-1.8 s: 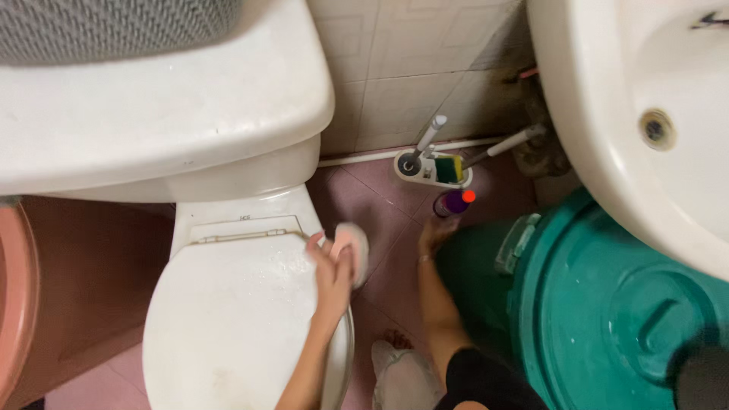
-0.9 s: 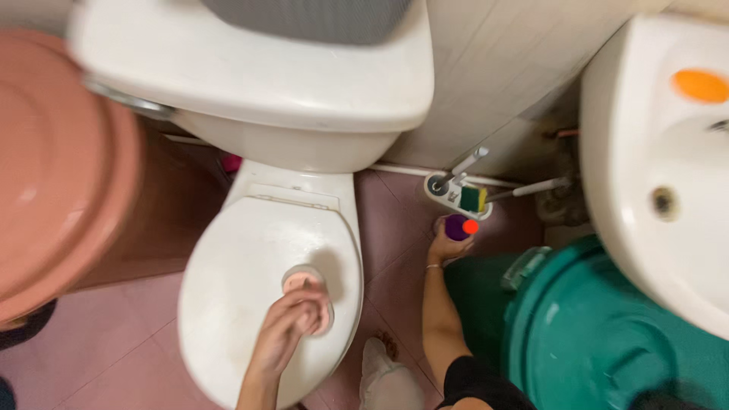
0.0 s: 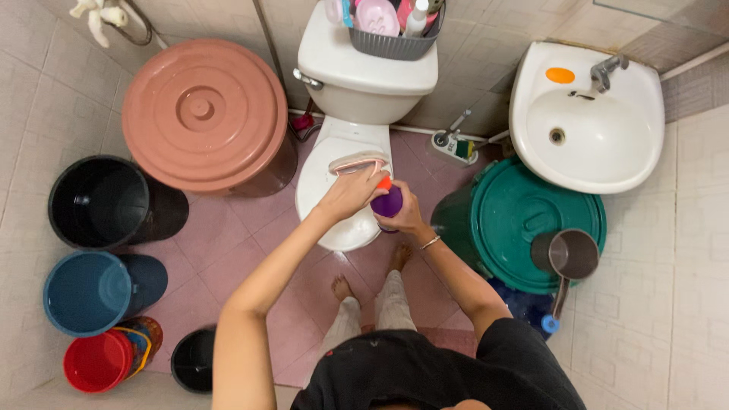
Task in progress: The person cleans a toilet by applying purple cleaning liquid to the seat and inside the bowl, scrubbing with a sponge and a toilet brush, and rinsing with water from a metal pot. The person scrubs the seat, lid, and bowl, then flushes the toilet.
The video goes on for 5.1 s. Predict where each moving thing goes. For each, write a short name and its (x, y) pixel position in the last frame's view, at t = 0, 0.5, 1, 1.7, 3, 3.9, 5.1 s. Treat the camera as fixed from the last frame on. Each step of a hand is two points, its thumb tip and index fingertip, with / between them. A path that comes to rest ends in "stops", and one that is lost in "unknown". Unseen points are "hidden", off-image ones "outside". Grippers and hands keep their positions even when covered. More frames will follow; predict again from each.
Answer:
pink-handled oval scrubbing sponge: (357, 164) (327, 182) (336, 184) (334, 217) (327, 244) (320, 269) (323, 242)
purple cleaner bottle: (387, 203) (378, 203) (382, 205) (392, 184) (391, 181) (397, 195) (382, 173)
orange bottle cap: (384, 182) (363, 189) (364, 192) (363, 192) (343, 219) (329, 251) (338, 225)
left hand: (385, 192)/(385, 172) (372, 181)/(353, 187) (366, 203)/(362, 184) (358, 181)/(354, 198) (339, 213)/(344, 231) (325, 246)/(330, 257) (343, 224)/(339, 228)
right hand: (375, 213)/(389, 182) (371, 215)/(384, 188) (378, 216)/(386, 188) (384, 199)/(382, 173) (388, 195)/(379, 172) (394, 207)/(383, 187) (378, 190)/(386, 164)

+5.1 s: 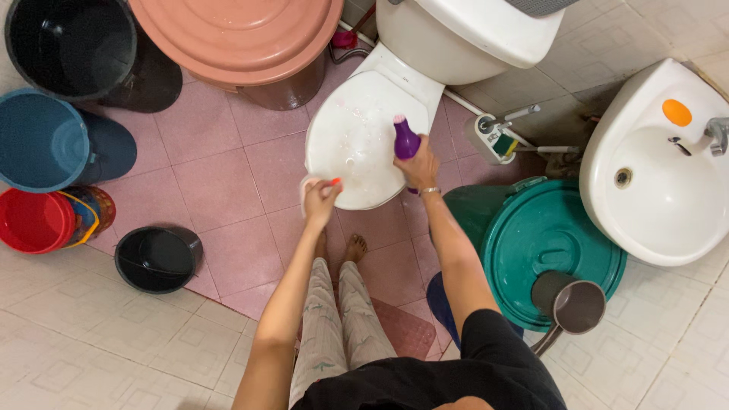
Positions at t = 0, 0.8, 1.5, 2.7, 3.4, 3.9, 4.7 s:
pink-handled oval scrubbing sponge: (311, 194) (374, 156) (412, 159) (402, 188) (402, 185) (409, 190) (366, 190)
purple cleaner bottle: (408, 148) (426, 185) (458, 196) (558, 225) (555, 232) (559, 238) (559, 238)
orange bottle cap: (335, 182) (411, 166) (447, 177) (422, 173) (423, 183) (427, 189) hidden
left hand: (341, 184)/(334, 184) (422, 170)/(398, 166) (451, 184)/(436, 166) (412, 163)/(407, 181) (412, 176)/(407, 190) (420, 183)/(421, 187) (367, 190)/(362, 180)
right hand: (393, 160)/(415, 136) (410, 187)/(437, 172) (436, 193)/(469, 183) (542, 211)/(573, 231) (545, 214)/(570, 239) (445, 213)/(462, 189) (522, 251)/(534, 247)

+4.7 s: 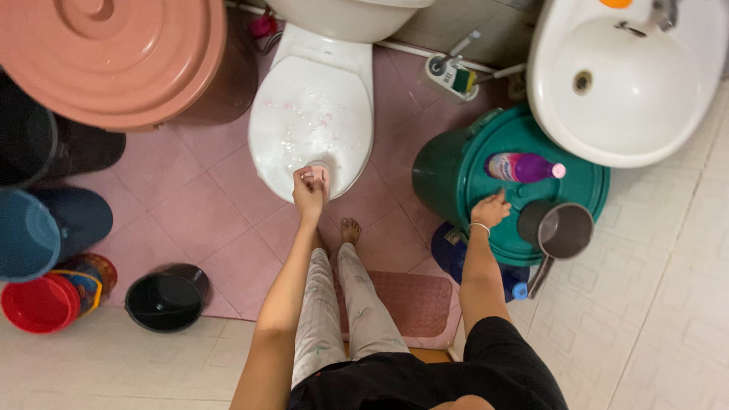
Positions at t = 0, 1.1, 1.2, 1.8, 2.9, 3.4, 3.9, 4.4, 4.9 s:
pink-handled oval scrubbing sponge: (318, 180) (289, 153) (281, 115) (263, 159) (282, 104) (343, 91) (321, 157) (247, 136) (250, 91)
left hand: (318, 180)/(311, 171) (281, 169)/(272, 166) (271, 179)/(264, 176) (270, 213)/(269, 212) (270, 168)/(270, 163) (270, 165)/(270, 161) (268, 173)/(267, 167) (254, 191)/(253, 187) (243, 204)/(242, 200)
right hand: (495, 190)/(507, 182) (288, 157)/(288, 137) (275, 122)/(279, 103) (257, 154)/(257, 153) (280, 110)/(279, 106) (342, 91)/(347, 77) (320, 158)/(316, 148) (243, 142)/(241, 138) (261, 92)/(261, 79)

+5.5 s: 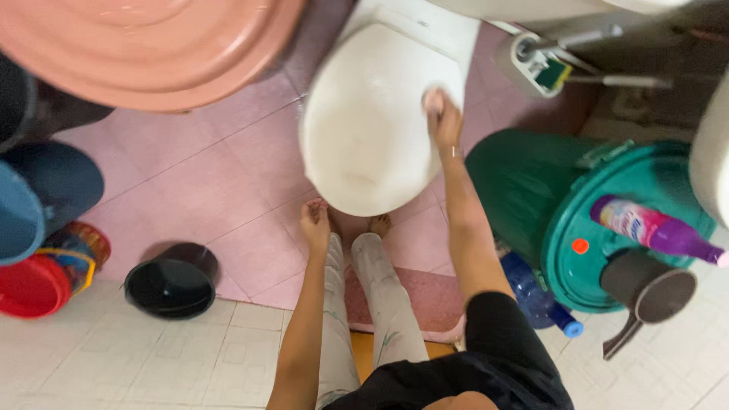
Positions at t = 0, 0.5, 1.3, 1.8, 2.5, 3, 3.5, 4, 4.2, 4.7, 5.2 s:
pink-handled oval scrubbing sponge: (434, 102) (396, 186) (416, 180) (413, 197) (426, 174) (393, 211) (331, 205) (354, 79) (337, 135) (341, 117) (352, 81)
left hand: (322, 206)/(321, 201) (338, 206)/(336, 200) (349, 211)/(349, 206) (351, 213)/(351, 207) (353, 216)/(354, 211) (344, 261)/(341, 252) (355, 335)/(314, 312) (348, 326)/(312, 308) (338, 314)/(308, 297) (343, 191)/(336, 178) (330, 188)/(326, 177)
right hand: (426, 104)/(434, 90) (395, 186)/(393, 177) (426, 166)/(425, 162) (417, 183)/(419, 176) (428, 163)/(434, 156) (402, 199)/(399, 194) (334, 208)/(332, 201) (331, 74)/(336, 78) (333, 134)/(337, 134) (332, 116)/(335, 112) (342, 83)/(348, 85)

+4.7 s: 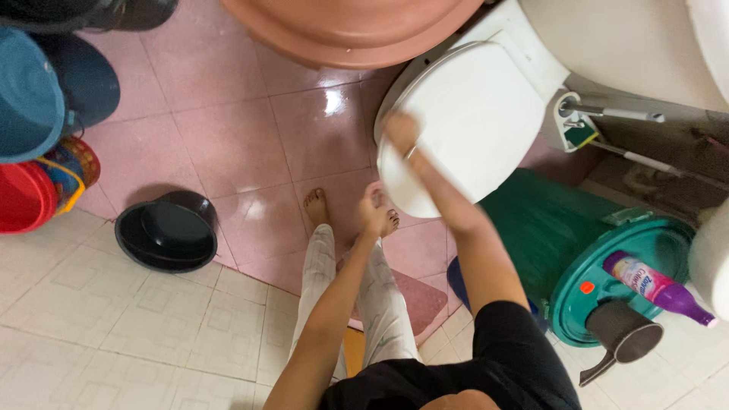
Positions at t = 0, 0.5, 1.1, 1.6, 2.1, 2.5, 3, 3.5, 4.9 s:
pink-handled oval scrubbing sponge: (395, 124) (417, 95) (399, 115) (399, 118) (442, 131) (523, 62) (533, 67) (533, 87) (534, 106)
left hand: (384, 195)/(381, 182) (369, 189)/(368, 177) (365, 192)/(364, 179) (367, 188)/(367, 177) (381, 190)/(381, 181) (418, 182)/(417, 175) (438, 177)/(437, 168) (441, 179)/(441, 170) (451, 189)/(451, 180)
right hand: (388, 120)/(390, 118) (407, 94)/(411, 97) (393, 112)/(395, 113) (396, 125)/(392, 113) (455, 132)/(441, 128) (522, 69)/(524, 53) (528, 73)/(532, 54) (529, 85)/(530, 76) (531, 110)/(536, 100)

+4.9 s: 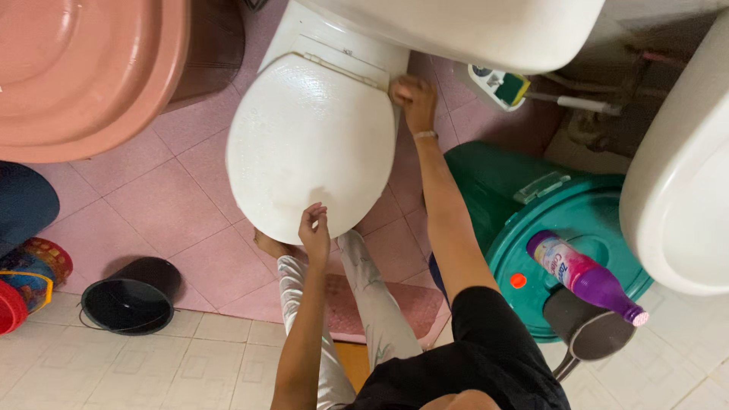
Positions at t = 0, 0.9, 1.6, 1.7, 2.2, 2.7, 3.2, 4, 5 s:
pink-handled oval scrubbing sponge: (400, 92) (323, 249) (313, 260) (315, 261) (374, 184) (408, 64) (405, 105) (414, 286) (349, 160)
purple cleaner bottle: (582, 274) (582, 274) (582, 274) (582, 274) (582, 274) (582, 274) (582, 274) (576, 279) (262, 174)
white toilet lid: (311, 148) (311, 148) (311, 148) (311, 148) (326, 115) (317, 54) (333, 60) stops
left hand: (323, 214)/(320, 204) (279, 210)/(279, 201) (240, 229)/(241, 217) (235, 236)/(234, 224) (236, 234)/(233, 223) (241, 228)/(238, 218) (270, 223)/(264, 207) (519, 255)/(543, 224) (251, 149)/(260, 101)
right hand: (400, 98)/(398, 86) (332, 231)/(319, 230) (324, 233)/(316, 237) (328, 237)/(322, 236) (393, 158)/(389, 163) (438, 36)/(430, 38) (438, 94)/(426, 75) (431, 287)/(422, 273) (363, 157)/(353, 143)

